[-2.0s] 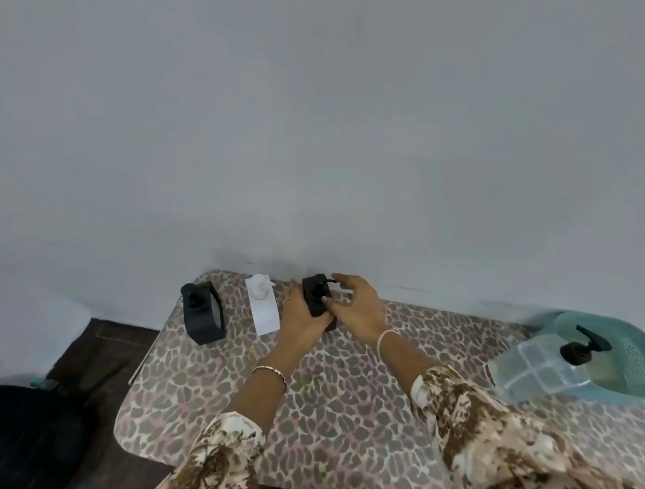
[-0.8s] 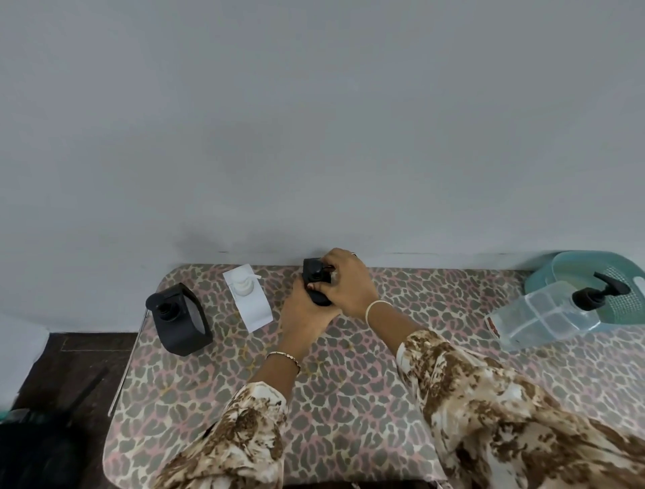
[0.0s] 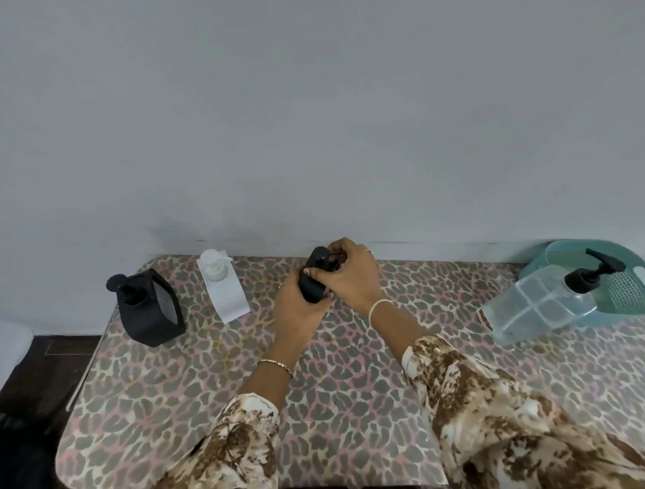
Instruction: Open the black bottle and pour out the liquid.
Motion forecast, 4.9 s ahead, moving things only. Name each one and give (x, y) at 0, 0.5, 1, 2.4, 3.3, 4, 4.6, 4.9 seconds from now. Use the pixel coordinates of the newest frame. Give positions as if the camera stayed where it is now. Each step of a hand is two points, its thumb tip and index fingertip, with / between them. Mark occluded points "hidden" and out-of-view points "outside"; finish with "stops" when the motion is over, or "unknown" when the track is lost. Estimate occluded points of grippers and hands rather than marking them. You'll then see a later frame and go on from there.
black square bottle with clear window: (314, 277) (338, 288) (389, 329) stops
black pump head with short tube: (329, 260) (351, 259) (404, 305) (414, 323) (481, 351) (488, 375) stops
large transparent bottle: (534, 305) (534, 305) (534, 305) (534, 305) (534, 305) (540, 303) (516, 300) (521, 293)
left hand: (331, 293)/(316, 275) (349, 292)/(335, 271) (390, 335)/(385, 303) (390, 344)/(371, 297) (388, 346)/(367, 303) (404, 351)/(363, 302) (544, 326)/(518, 264) (575, 330)/(539, 261)
right hand: (306, 271)/(324, 253) (323, 271)/(338, 250) (387, 308)/(408, 294) (391, 320)/(406, 301) (474, 346)/(489, 342) (503, 346)/(531, 334) (563, 275)/(578, 274) (575, 271)/(587, 278)

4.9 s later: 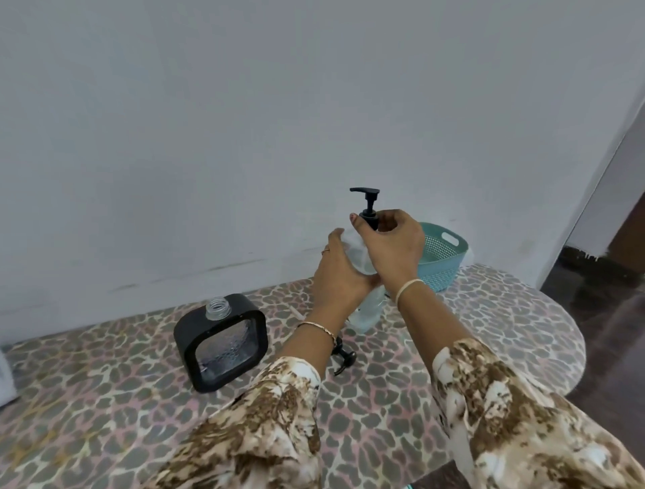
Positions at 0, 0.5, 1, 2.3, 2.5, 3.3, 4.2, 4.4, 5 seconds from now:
large transparent bottle: (363, 277) (362, 277) (361, 276) (362, 278) (363, 277) (365, 271) (297, 342) stops
black pump head with long tube: (369, 209) (365, 209) (363, 209) (366, 206) (367, 206) (416, 147) (480, 193) (484, 232) (407, 322)
left hand: (391, 273)/(342, 227) (386, 267)/(341, 228) (385, 268)/(338, 228) (387, 271)/(337, 229) (386, 271)/(338, 228) (397, 264)/(344, 214) (329, 338)/(273, 273) (328, 342)/(271, 275) (330, 337)/(273, 271)
right hand: (353, 211)/(369, 218) (364, 222)/(370, 214) (355, 222)/(360, 202) (357, 217)/(369, 211) (360, 220)/(363, 211) (395, 145)/(399, 143) (469, 171)/(460, 184) (474, 209)/(465, 226) (388, 312)/(409, 314)

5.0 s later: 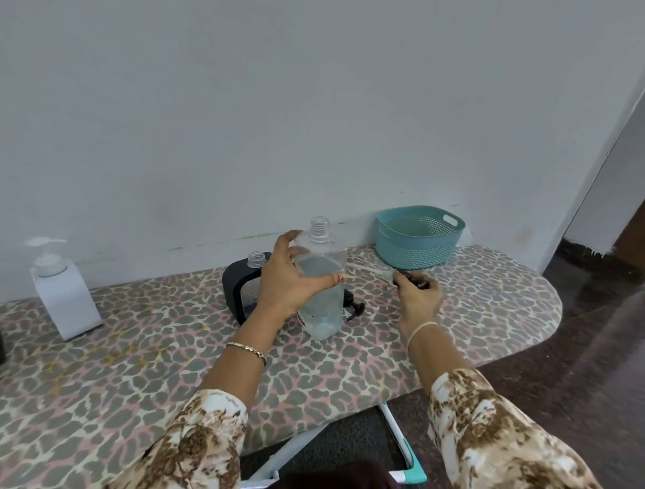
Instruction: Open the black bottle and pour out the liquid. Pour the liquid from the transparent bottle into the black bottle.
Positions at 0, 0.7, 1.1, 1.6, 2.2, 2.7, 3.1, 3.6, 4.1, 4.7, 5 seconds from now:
black square bottle with clear window: (243, 286) (243, 286) (243, 286) (260, 287) (224, 296) (229, 284) stops
large transparent bottle: (321, 282) (321, 283) (320, 284) (323, 275) (308, 270) (279, 262) (286, 269) stops
black pump head with long tube: (408, 279) (383, 290) (383, 290) (383, 290) (383, 290) (383, 290) (383, 290) hidden hidden hidden hidden
left hand: (346, 277)/(302, 230) (348, 279)/(302, 227) (293, 252)/(268, 231) (269, 298)/(232, 261) (237, 300)/(200, 286) (245, 289)/(215, 272) (246, 292)/(216, 279) (247, 294)/(216, 274) (246, 294)/(218, 284) stops
right hand: (392, 272)/(410, 275) (371, 276)/(384, 261) (318, 278)/(344, 248) (290, 290)/(341, 257) (289, 281)/(321, 254) (274, 288)/(288, 245) (282, 285)/(288, 248) (285, 284)/(284, 246) stops

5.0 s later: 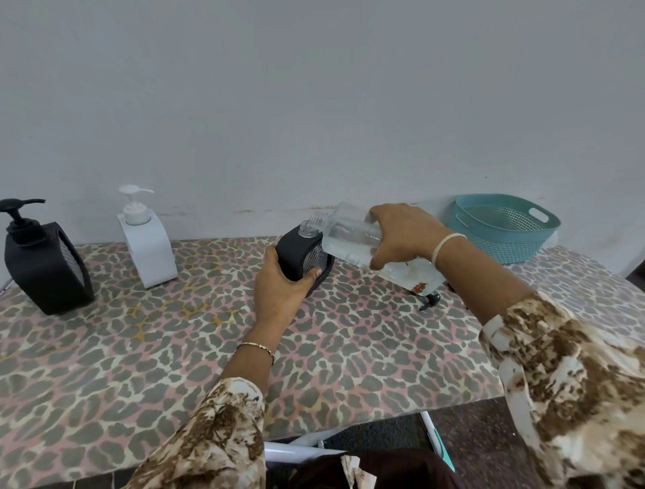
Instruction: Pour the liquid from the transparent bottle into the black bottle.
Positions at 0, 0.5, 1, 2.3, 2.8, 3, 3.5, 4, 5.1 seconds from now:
left hand: (321, 268)/(293, 251) (320, 269)/(293, 250) (320, 280)/(290, 248) (317, 289)/(286, 249) stops

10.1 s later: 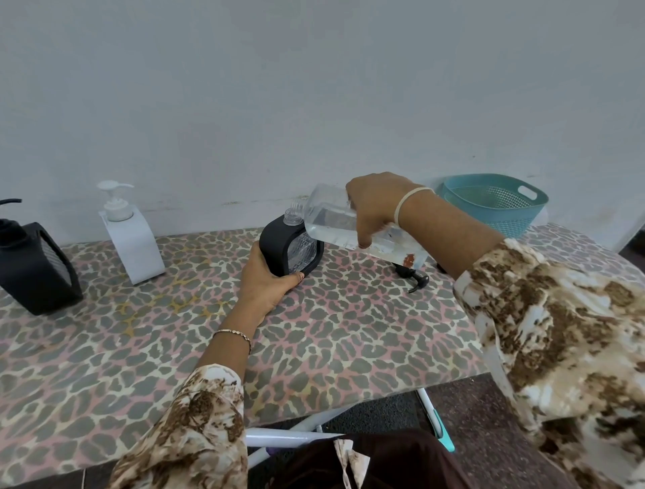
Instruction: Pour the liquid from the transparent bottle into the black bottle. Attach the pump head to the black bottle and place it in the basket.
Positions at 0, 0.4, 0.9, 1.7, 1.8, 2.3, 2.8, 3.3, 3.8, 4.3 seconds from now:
black pump head with short tube: (411, 275) (411, 275) (411, 275) (411, 275) (411, 275) (411, 275) (426, 278) (471, 260) (440, 204) (325, 157)
large transparent bottle: (356, 222) (356, 229) (356, 251) (368, 229) (370, 230) (373, 238) stops
left hand: (305, 276)/(274, 239) (305, 274)/(273, 238) (305, 274)/(275, 237) (304, 265)/(273, 237) (304, 262)/(275, 239) (302, 266)/(273, 245) (303, 270)/(274, 246) (300, 272)/(272, 246) (293, 274)/(270, 248) (287, 275)/(268, 247)
right hand: (359, 248)/(356, 209) (356, 252)/(356, 214) (344, 269)/(352, 233) (342, 237)/(374, 212) (342, 238)/(376, 213) (380, 289)/(412, 243) (412, 279)/(423, 268) (442, 246)/(454, 240) (415, 175)/(413, 176) (326, 133)/(326, 140)

